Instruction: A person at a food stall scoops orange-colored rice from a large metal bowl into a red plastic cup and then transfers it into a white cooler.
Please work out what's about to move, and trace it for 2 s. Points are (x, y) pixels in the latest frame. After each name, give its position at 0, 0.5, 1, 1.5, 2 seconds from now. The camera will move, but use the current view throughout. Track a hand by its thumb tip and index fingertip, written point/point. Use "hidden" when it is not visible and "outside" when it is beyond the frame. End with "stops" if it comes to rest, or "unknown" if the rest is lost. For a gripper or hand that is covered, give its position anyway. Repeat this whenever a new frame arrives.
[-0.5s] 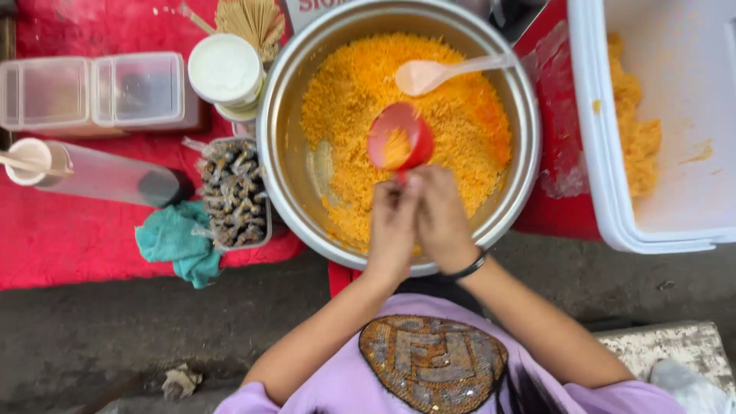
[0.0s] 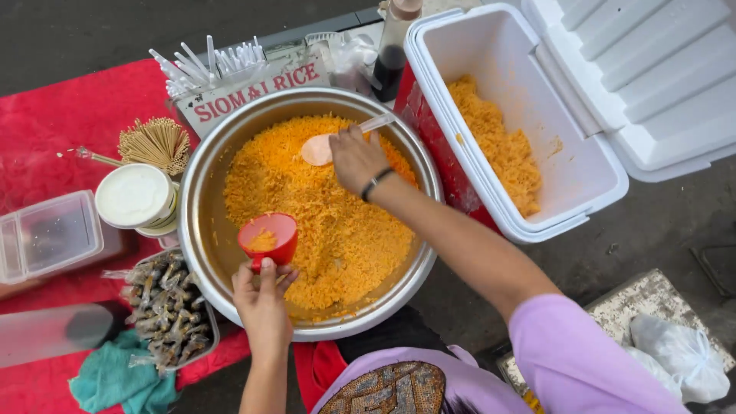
red plastic cup: (268, 239) (275, 239) (325, 188) (537, 83) (511, 68)
translucent white rice paddle: (333, 144) (347, 153) (384, 160) (570, 69) (570, 112)
left hand: (265, 263)/(272, 259) (261, 268)/(268, 290) (296, 204)/(292, 234) (515, 66)/(496, 79) (491, 49)/(484, 59)
right hand: (347, 163)/(333, 149) (357, 161)/(368, 160) (418, 176)/(401, 151) (592, 92)/(569, 62) (591, 125)/(569, 106)

